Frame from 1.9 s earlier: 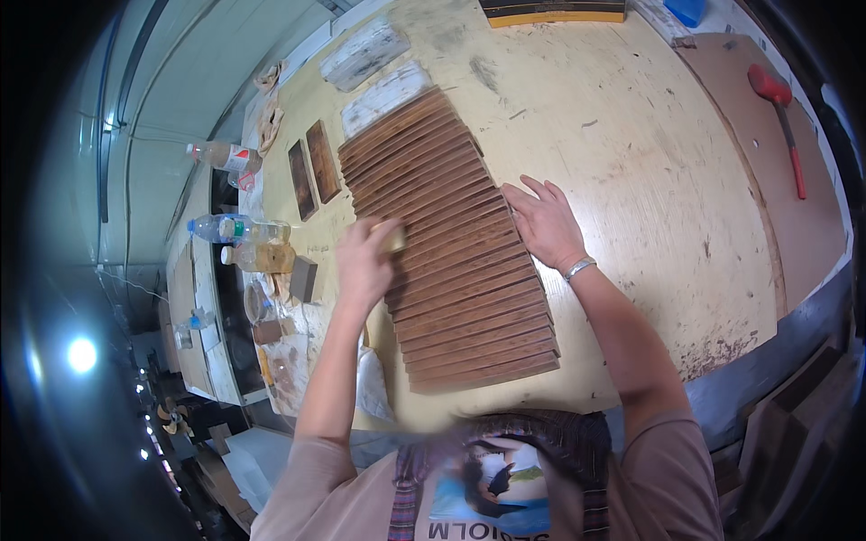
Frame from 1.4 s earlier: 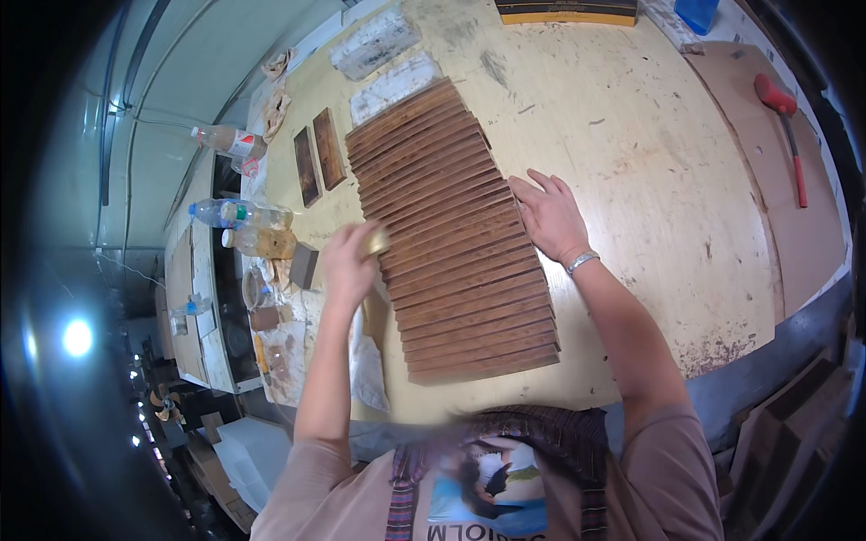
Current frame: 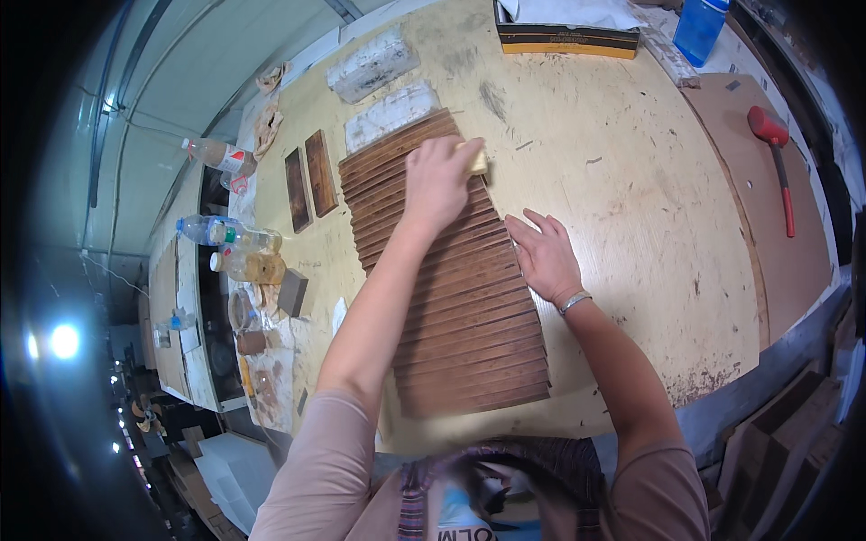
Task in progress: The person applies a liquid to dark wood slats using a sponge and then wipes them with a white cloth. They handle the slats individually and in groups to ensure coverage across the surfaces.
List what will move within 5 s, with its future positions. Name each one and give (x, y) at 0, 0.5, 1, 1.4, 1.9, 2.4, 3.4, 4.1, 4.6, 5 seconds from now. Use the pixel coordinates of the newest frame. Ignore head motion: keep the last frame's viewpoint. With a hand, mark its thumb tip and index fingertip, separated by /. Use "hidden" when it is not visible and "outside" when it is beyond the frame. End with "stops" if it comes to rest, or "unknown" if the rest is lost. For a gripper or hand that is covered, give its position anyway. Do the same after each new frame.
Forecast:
yellow sponge: (476, 160) (443, 166) (418, 194) (423, 199) (371, 218) (428, 179) (368, 244) (447, 155) (425, 130) (438, 115)
left hand: (464, 169)/(477, 143) (424, 176)/(439, 149) (403, 206)/(417, 179) (408, 210)/(426, 186) (362, 231)/(374, 204) (419, 192)/(436, 166) (351, 256)/(366, 229) (435, 170)/(448, 144) (420, 146)/(437, 121) (426, 124)/(444, 99)

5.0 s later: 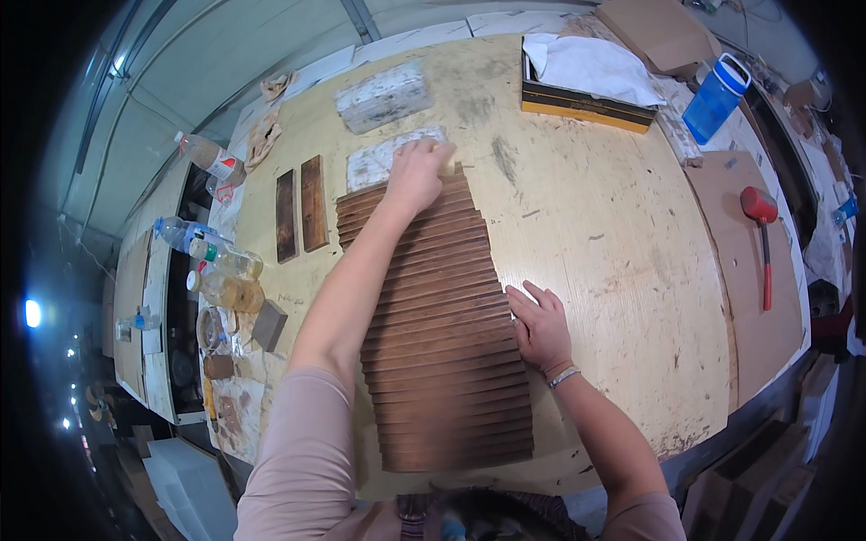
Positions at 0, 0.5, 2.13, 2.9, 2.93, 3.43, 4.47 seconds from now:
yellow sponge: (445, 162) (415, 180) (463, 167) (417, 200) (394, 203) (412, 192) (379, 218)
left hand: (432, 170)/(454, 147) (396, 189)/(417, 162) (447, 179)/(465, 155) (400, 203)/(420, 185) (378, 211)/(397, 189) (383, 201)/(400, 180) (364, 228)/(381, 201)

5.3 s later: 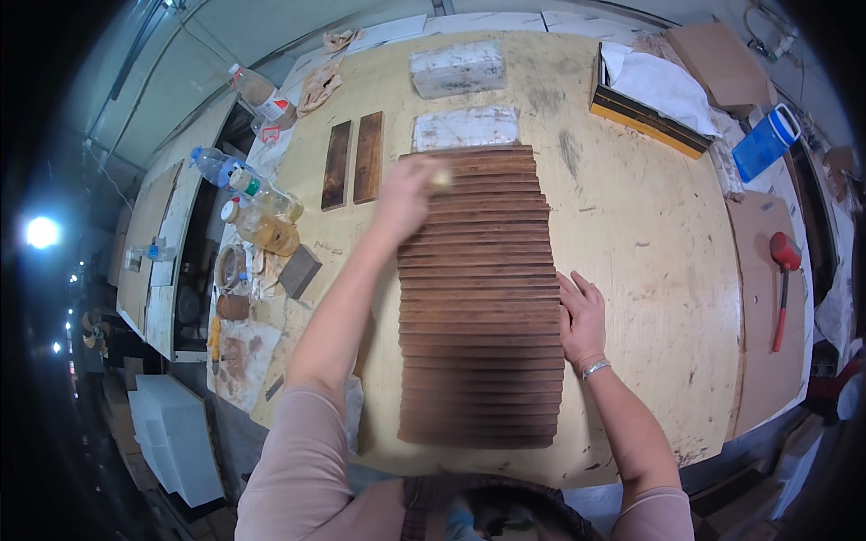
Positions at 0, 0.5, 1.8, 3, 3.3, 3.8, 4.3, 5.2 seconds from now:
yellow sponge: (440, 177) (455, 160) (384, 180) (372, 188) (388, 175) (378, 173) (403, 212) (252, 347)
left hand: (416, 188)/(435, 167) (448, 170)/(469, 149) (381, 191)/(386, 165) (367, 200)/(375, 174) (382, 188)/(394, 165) (374, 185)/(386, 159) (392, 220)/(405, 196) (250, 347)/(251, 344)
right hand: (563, 308)/(556, 288) (563, 308)/(555, 288) (567, 305)/(558, 286) (569, 201)/(541, 200) (591, 239)/(583, 223) (576, 282)/(574, 257) (575, 279)/(575, 255) (590, 270)/(584, 240)

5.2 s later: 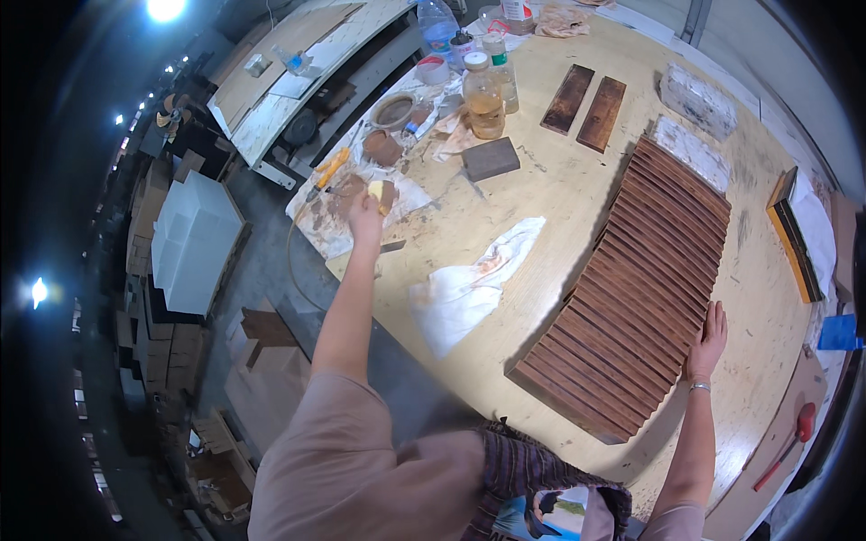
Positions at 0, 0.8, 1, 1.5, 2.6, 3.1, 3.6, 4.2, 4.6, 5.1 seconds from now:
yellow sponge: (379, 196) (404, 195) stops
white wiping cloth: (467, 289) (555, 298) (643, 407) (555, 358) (627, 378) (642, 396) (634, 407) (608, 369) (605, 329) (584, 295)
left hand: (376, 195)/(376, 193) (573, 279)/(589, 247) (615, 380)/(640, 376) (522, 355)/(545, 356) (595, 403)/(620, 402) (600, 409)/(625, 412) (618, 401)/(636, 402) (586, 370)/(610, 378) (590, 324)/(615, 311) (568, 300)/(595, 300)
right hand: (703, 328)/(713, 303) (589, 425)/(659, 390) (589, 422)/(651, 390) (593, 415)/(658, 386) (599, 409)/(652, 386) (599, 410)/(653, 384) (599, 418)/(654, 385) (597, 412)/(661, 386) (626, 404)/(671, 377) (634, 378)/(666, 358)

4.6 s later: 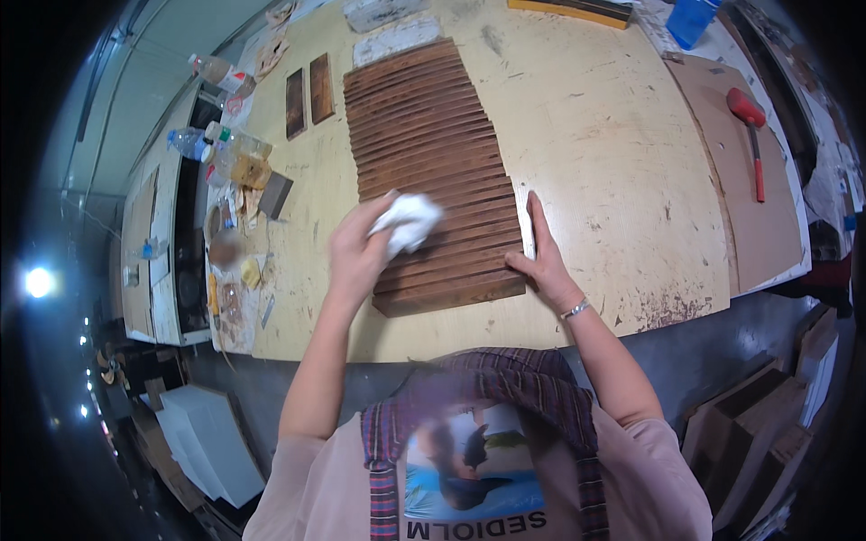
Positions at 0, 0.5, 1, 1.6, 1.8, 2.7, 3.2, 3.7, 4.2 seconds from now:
white wiping cloth: (409, 222) (390, 215) (381, 175) (441, 161) (466, 155) (474, 147) (484, 143) (333, 192) (458, 132)
left hand: (386, 231)/(393, 204) (377, 231)/(394, 211) (375, 205)/(390, 185) (419, 197)/(426, 181) (443, 193)/(444, 177) (461, 158)/(461, 146) (470, 139)/(471, 132) (327, 190)/(328, 180) (446, 146)/(447, 133)
right hand: (504, 253)/(535, 196) (495, 229)/(513, 188) (498, 231)/(515, 186) (497, 230)/(512, 188) (495, 227)/(514, 185) (472, 191)/(489, 161) (468, 190)/(486, 150) (465, 185)/(497, 135) (467, 181)/(493, 140)

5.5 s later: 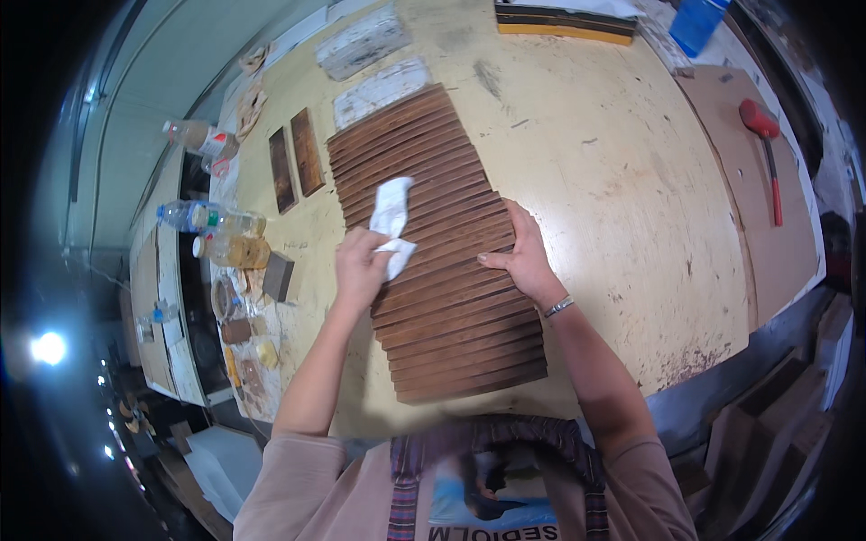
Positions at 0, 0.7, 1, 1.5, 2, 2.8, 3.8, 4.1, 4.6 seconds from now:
white wiping cloth: (392, 225) (461, 163) (337, 228) (424, 196) (441, 171) (435, 153) (332, 206) (337, 201) (318, 167)
single dark wood slat: hidden hidden hidden hidden hidden hidden (442, 143) (443, 144) (414, 152)
left hand: (391, 247)/(387, 241) (455, 181)/(454, 173) (336, 226)/(336, 216) (407, 213)/(416, 188) (434, 189)/(447, 167) (414, 167)/(422, 152) (340, 218)/(342, 203) (347, 219)/(347, 203) (321, 172)/(319, 158)
right hand: (480, 258)/(506, 200) (453, 197)/(476, 168) (456, 193)/(476, 160) (460, 190)/(478, 162) (462, 191)/(480, 161) (459, 193)/(475, 163) (479, 141)/(509, 119) (474, 133)/(502, 107) (477, 88)/(477, 89)

